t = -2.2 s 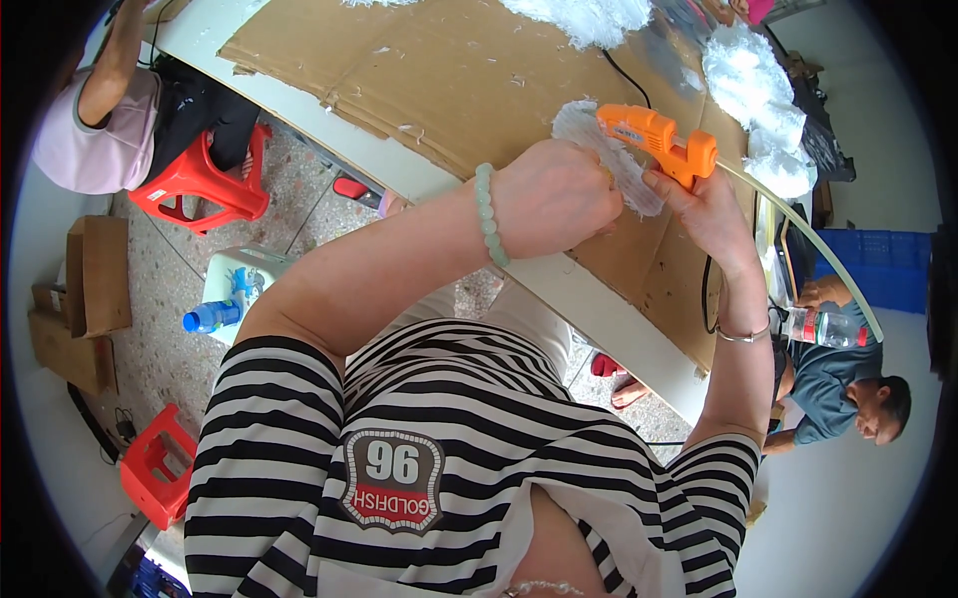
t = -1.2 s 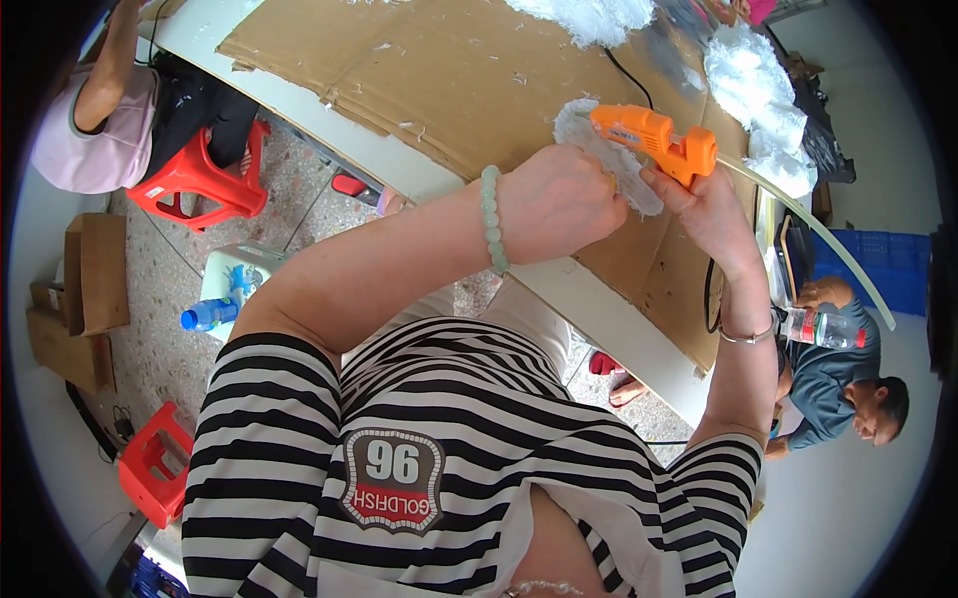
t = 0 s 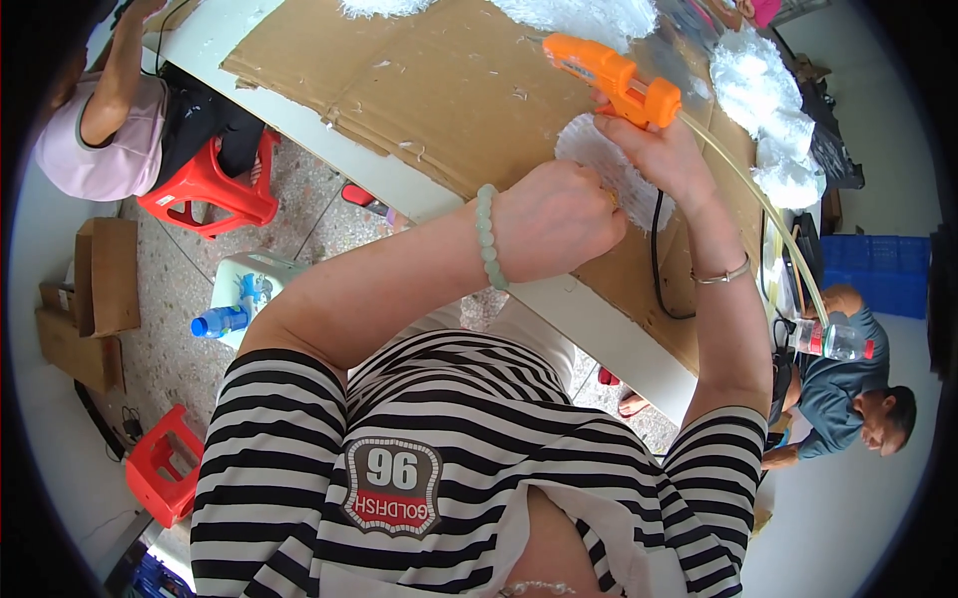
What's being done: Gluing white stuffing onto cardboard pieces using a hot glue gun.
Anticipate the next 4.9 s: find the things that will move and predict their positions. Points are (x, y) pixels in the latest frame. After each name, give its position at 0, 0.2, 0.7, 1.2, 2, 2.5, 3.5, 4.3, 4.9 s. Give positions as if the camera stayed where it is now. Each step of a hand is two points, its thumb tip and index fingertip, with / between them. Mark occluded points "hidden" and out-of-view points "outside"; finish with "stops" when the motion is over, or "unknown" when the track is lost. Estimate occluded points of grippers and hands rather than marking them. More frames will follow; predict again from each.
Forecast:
orange hot glue gun: (617, 81) (638, 87) (629, 76) (636, 97) (615, 85) (625, 91) (679, 122) (650, 175) (644, 166)
round piece with white stuffing: (612, 167) (608, 165) (610, 165) (611, 170) (608, 170) (611, 172) (609, 168) (592, 166) (591, 162)
left hand: (590, 243)/(591, 220) (590, 242)/(590, 219) (590, 242)/(594, 220) (591, 240)/(593, 219) (590, 238)/(590, 217) (593, 239)/(592, 218) (589, 241)/(590, 220) (582, 258)/(606, 227) (576, 260)/(596, 227)
right hand: (599, 120)/(596, 97) (611, 127)/(613, 108) (608, 114)/(612, 97) (619, 131)/(618, 109) (600, 121)/(596, 98) (607, 125)/(607, 104) (649, 155)/(651, 129) (634, 213)/(639, 193) (633, 203)/(642, 186)

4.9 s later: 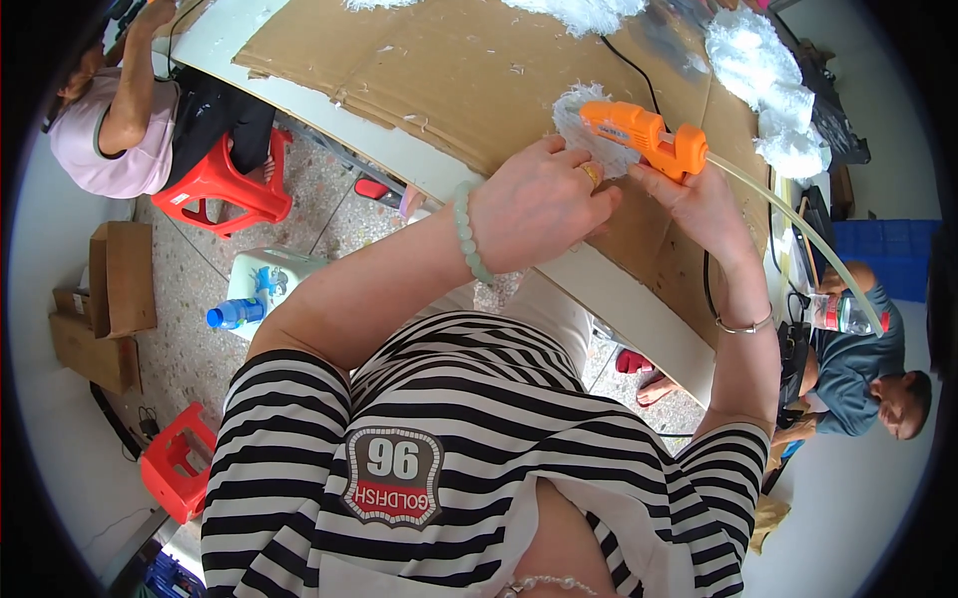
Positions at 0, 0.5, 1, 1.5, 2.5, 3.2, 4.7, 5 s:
orange hot glue gun: (648, 136) (649, 134) (652, 147) (675, 124) (667, 125) (673, 130) stops
left hand: (585, 229)/(603, 194) (595, 220)/(596, 193) (592, 225)/(591, 200) (587, 224)/(589, 198) (545, 99)/(560, 80) (535, 76)/(562, 61) (551, 78)/(584, 86) (547, 66)/(587, 72)
right hand: (639, 172)/(647, 156) (641, 169)/(648, 149) (647, 184)/(648, 155) (650, 142)/(639, 139) (648, 123)/(628, 118) (659, 124)/(635, 116) stops

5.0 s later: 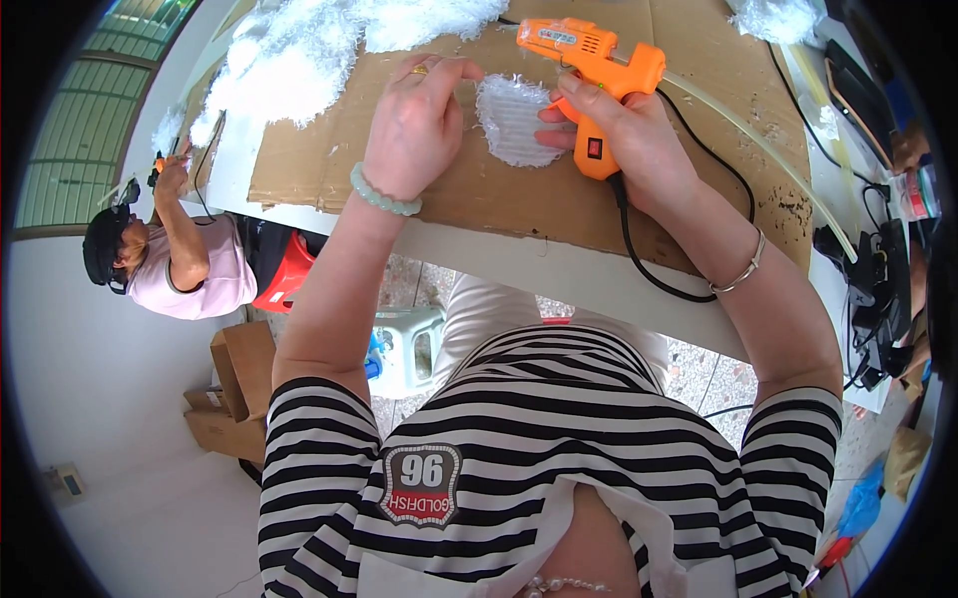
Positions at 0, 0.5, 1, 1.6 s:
orange hot glue gun: (596, 69) (593, 71) (602, 57) (628, 136)
left hand: (443, 93)/(475, 75) (453, 160)/(501, 148) (428, 181)/(427, 174) (456, 166)/(462, 146)
right hand: (568, 78)/(553, 80) (565, 80)/(552, 82) (569, 73)/(552, 73) (613, 177)/(615, 161)

